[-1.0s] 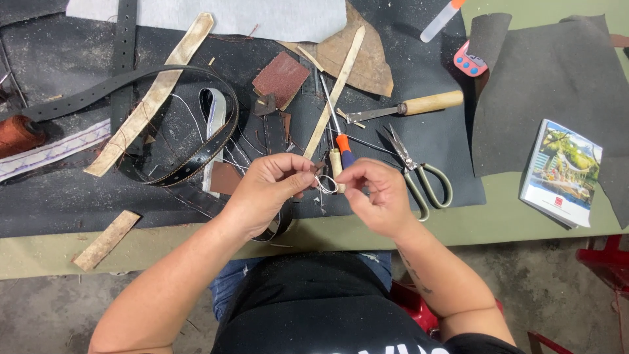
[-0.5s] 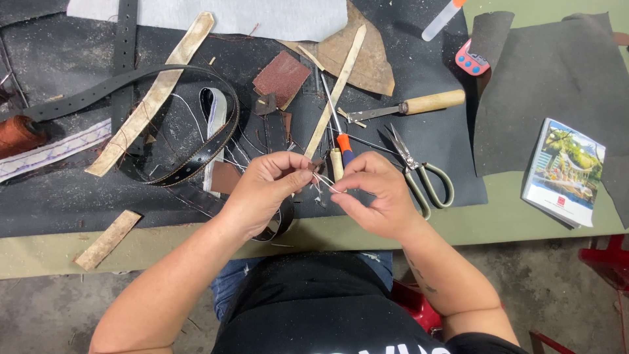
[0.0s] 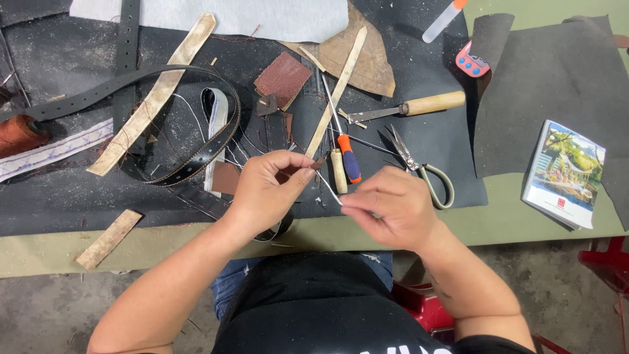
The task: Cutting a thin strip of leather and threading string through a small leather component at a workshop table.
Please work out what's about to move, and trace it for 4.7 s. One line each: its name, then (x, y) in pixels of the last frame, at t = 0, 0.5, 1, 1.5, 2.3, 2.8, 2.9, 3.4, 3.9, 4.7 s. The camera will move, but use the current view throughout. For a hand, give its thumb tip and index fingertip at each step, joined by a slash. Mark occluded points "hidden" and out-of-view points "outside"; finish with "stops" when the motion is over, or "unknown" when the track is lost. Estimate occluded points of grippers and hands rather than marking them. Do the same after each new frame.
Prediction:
small brown leather piece: (317, 164) (326, 172) (346, 201) (346, 200) (325, 182) (324, 175) (323, 174) (324, 181) (319, 172) (321, 168)
short white string: (329, 190) (325, 197) (333, 190) (338, 198) (325, 196) (327, 191) (327, 191) (331, 193) (343, 192) (322, 182)
left hand: (311, 173)/(315, 170) (316, 178)/(319, 175) (332, 198)/(340, 204) (335, 197)/(346, 196) (319, 181)/(319, 176) (322, 181)/(321, 177) (322, 179)/(321, 175) (325, 181)/(323, 178) (316, 176)/(315, 173) (315, 173)/(316, 170)
right hand: (344, 202)/(339, 203) (332, 218)/(325, 219) (328, 180)/(326, 183) (328, 175)/(324, 176) (339, 190)/(338, 187) (333, 177)/(326, 178) (334, 174)/(326, 179) (335, 192)/(337, 198) (370, 196)/(361, 193) (322, 190)/(331, 182)

